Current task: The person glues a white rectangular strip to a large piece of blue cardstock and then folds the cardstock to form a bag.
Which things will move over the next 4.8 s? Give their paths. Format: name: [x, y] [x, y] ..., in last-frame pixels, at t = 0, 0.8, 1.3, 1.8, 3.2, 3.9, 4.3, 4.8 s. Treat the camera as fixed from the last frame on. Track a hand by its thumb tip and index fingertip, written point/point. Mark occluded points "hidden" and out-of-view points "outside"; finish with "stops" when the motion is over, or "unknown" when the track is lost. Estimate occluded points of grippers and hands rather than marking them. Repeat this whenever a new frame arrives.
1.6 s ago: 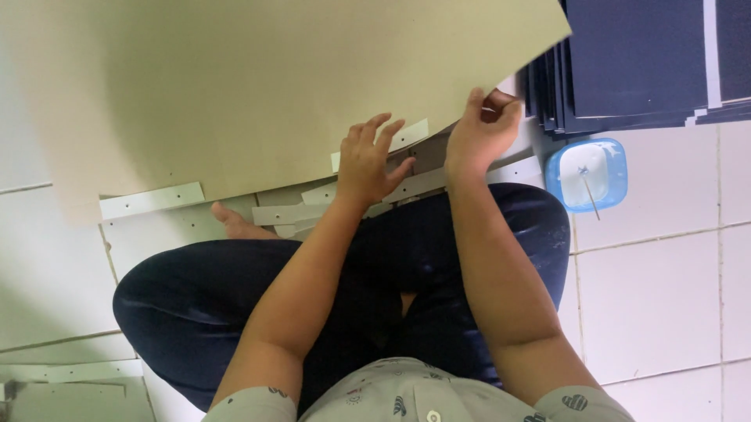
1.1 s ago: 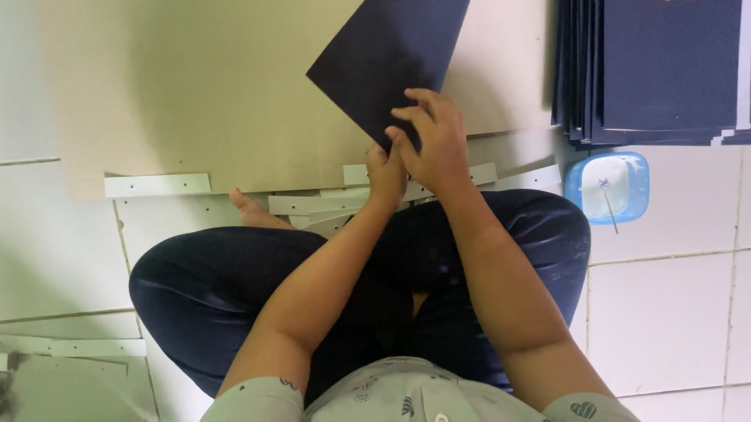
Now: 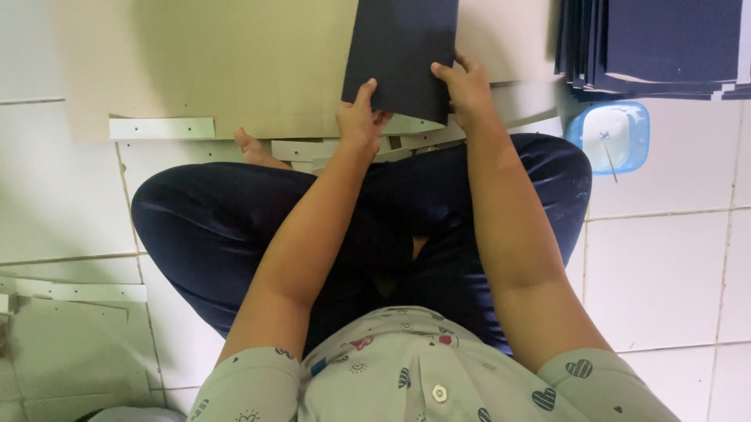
large navy POLO cardstock sheet with beige back: [282, 59] [288, 66] [292, 64] [270, 59] [347, 51] [308, 41] [301, 42] [300, 52]
left hand: [372, 81]/[368, 90] [397, 105]/[389, 107] [421, 115]/[370, 89] [450, 104]/[469, 97] [426, 111]/[433, 105] [396, 83]/[401, 72] [358, 60]/[360, 56] [374, 113]/[349, 61]
right hand: [432, 65]/[448, 50] [450, 57]/[439, 59] [463, 57]/[456, 48] [443, 73]/[446, 57] [462, 60]/[447, 58] [450, 58]/[495, 9] [387, 75]/[393, 30] [382, 76]/[370, 68]

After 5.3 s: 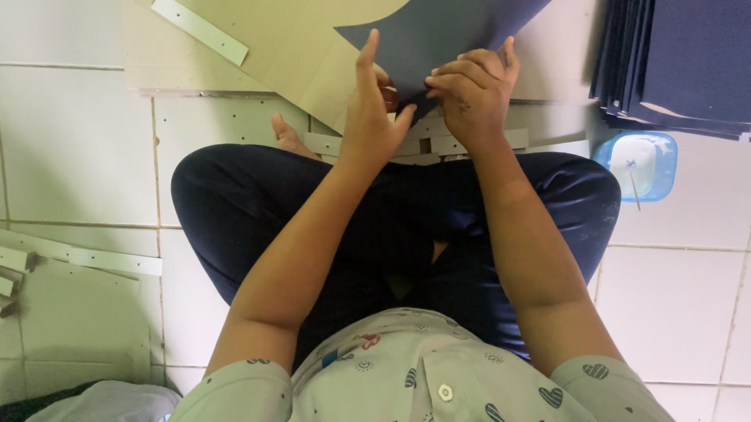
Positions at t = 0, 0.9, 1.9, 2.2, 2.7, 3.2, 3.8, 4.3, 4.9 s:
large navy POLO cardstock sheet with beige back: [352, 49] [359, 18] [331, 12] [331, 12] [317, 8] [306, 4] [320, 14] [303, 24] [303, 33]
left hand: [413, 104]/[370, 37] [379, 69]/[390, 86] [299, 53]/[331, 71] [294, 51]/[321, 63] [244, 55]/[288, 84] [328, 60]/[350, 62] [269, 49]/[302, 65] [325, 82]/[364, 90] [327, 81]/[365, 90]
right hand: [430, 73]/[428, 84] [428, 69]/[440, 57] [375, 71]/[392, 62] [375, 49]/[389, 62] [377, 70]/[392, 68] [371, 57]/[371, 75] [501, 59]/[472, 68] [400, 69]/[421, 76] [624, 52]/[586, 67]

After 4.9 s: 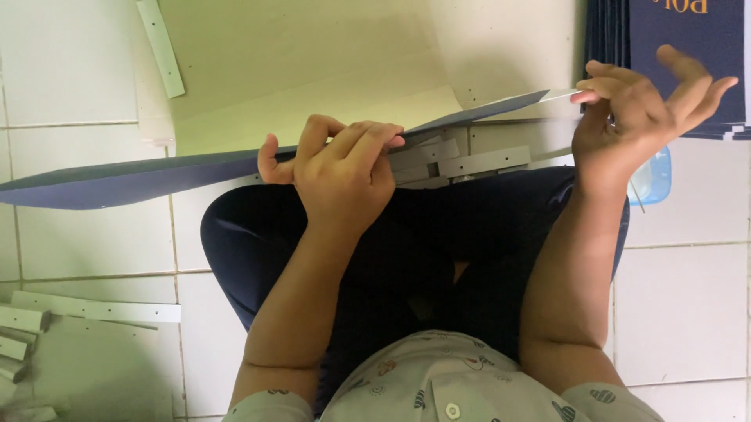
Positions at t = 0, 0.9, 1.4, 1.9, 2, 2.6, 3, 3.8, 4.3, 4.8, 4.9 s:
large navy POLO cardstock sheet with beige back: [329, 88] [342, 90] [407, 58] [418, 74] [414, 74] [422, 69] [361, 60] [365, 58] [360, 64] [338, 53] [352, 49]
left hand: [358, 131]/[394, 135] [395, 132]/[415, 142] [333, 105]/[348, 115] [427, 172]/[436, 185] [432, 184]/[439, 177] [439, 169]/[440, 155] [396, 135]/[395, 116] [219, 111]/[233, 114] [204, 107]/[223, 109] [109, 76]/[120, 88] [108, 78]/[112, 42]
right hand: [617, 79]/[585, 95] [432, 118]/[426, 129] [587, 67]/[566, 72] [452, 129]/[486, 78] [453, 142]/[507, 76] [569, 108]/[599, 54] [420, 90]/[411, 87] [280, 116]/[272, 97] [289, 135]/[289, 123] [323, 98]/[308, 82] [349, 112]/[340, 106]

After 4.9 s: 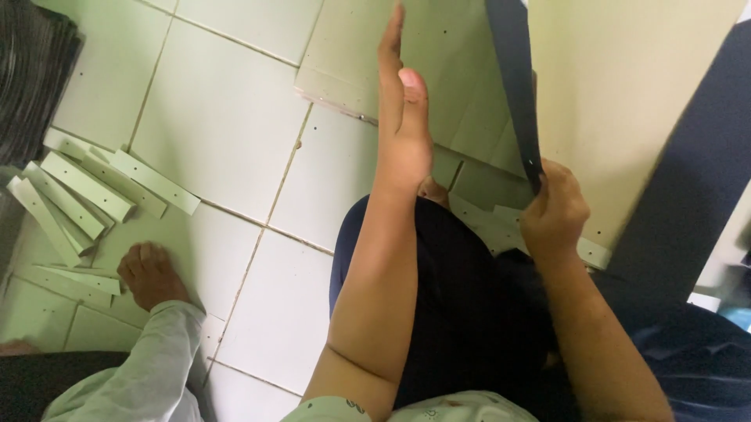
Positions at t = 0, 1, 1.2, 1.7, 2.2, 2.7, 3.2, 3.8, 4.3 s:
large navy POLO cardstock sheet with beige back: [598, 117] [709, 173] [727, 183] outside [736, 126] [648, 131] [664, 124] [674, 127] [675, 130]
left hand: [412, 74]/[397, 18] [505, 81]/[456, 29] [494, 68]/[450, 31] [473, 51]/[463, 59] [494, 61]/[477, 62] [473, 96]/[455, 90] [477, 84]/[463, 67] [494, 69]/[489, 43] [479, 78]/[500, 63]
right hand: [551, 174]/[540, 162] outside outside outside unknown

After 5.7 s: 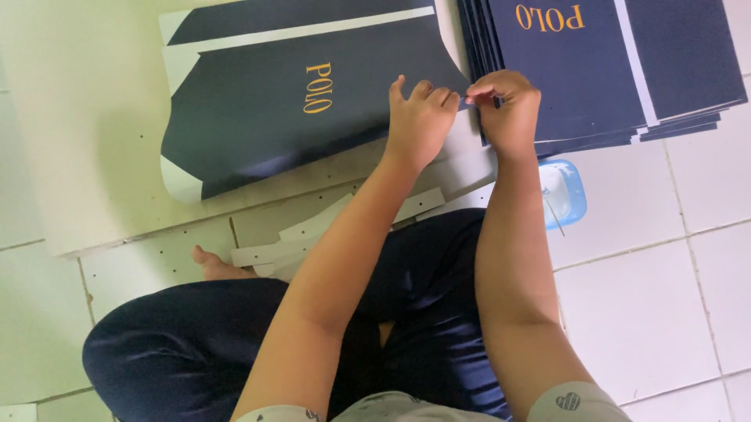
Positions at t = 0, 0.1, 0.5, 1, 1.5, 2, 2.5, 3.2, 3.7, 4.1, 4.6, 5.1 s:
large navy POLO cardstock sheet with beige back: [311, 94] [315, 94] [325, 116] [325, 108] [309, 98] [309, 98] [309, 104] [310, 109] [296, 105] [308, 110] [304, 108] [320, 108]
left hand: [434, 105]/[450, 100] [439, 100]/[452, 98] [436, 164]/[442, 131] [414, 127]/[434, 107] [398, 124]/[434, 85] [426, 113]/[439, 97] [434, 107]/[438, 110] [436, 111]/[436, 118] [421, 112]/[422, 121] [402, 114]/[401, 106] [387, 114]/[398, 113] [320, 143]/[308, 123]
right hand: [478, 94]/[467, 93] [470, 97]/[460, 96] [477, 129]/[476, 118] [488, 98]/[477, 85] [466, 92]/[468, 91] [456, 100]/[464, 97] [444, 112]/[450, 103] [455, 102]/[449, 110] [437, 113]/[441, 98] [446, 93]/[438, 104] [409, 107]/[409, 113] [434, 94]/[426, 104]

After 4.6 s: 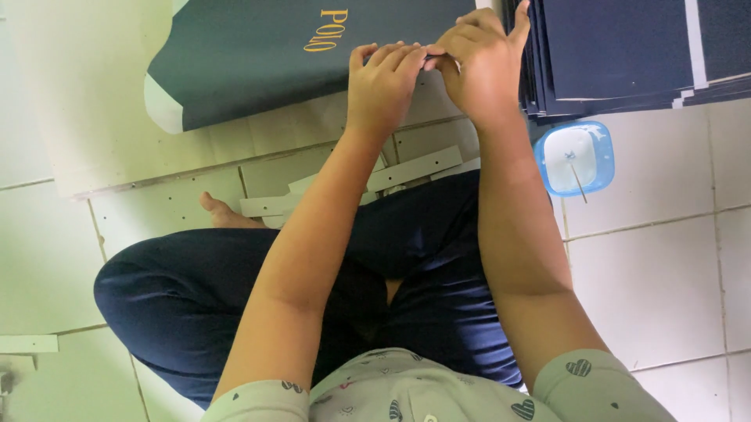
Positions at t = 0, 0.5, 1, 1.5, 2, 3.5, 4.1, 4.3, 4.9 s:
large navy POLO cardstock sheet with beige back: [317, 47] [334, 48] [327, 45] [314, 41] [288, 55] [97, 104] [90, 109] [91, 103] [134, 86]
left hand: [407, 58]/[420, 58] [333, 90]/[320, 66] [327, 82]/[319, 62] [312, 67]/[323, 74] [237, 106]/[231, 85] [42, 164]/[24, 156] [38, 170]/[25, 167] [21, 170]/[26, 172] [45, 150]/[56, 155]
right hand: [432, 52]/[431, 58] [460, 37]/[452, 47] [419, 40]/[421, 39] [334, 62]/[336, 63] [329, 60]/[339, 59] [63, 156]/[86, 143] [53, 158]/[73, 165] [45, 161]/[73, 159] [71, 139]/[102, 126]

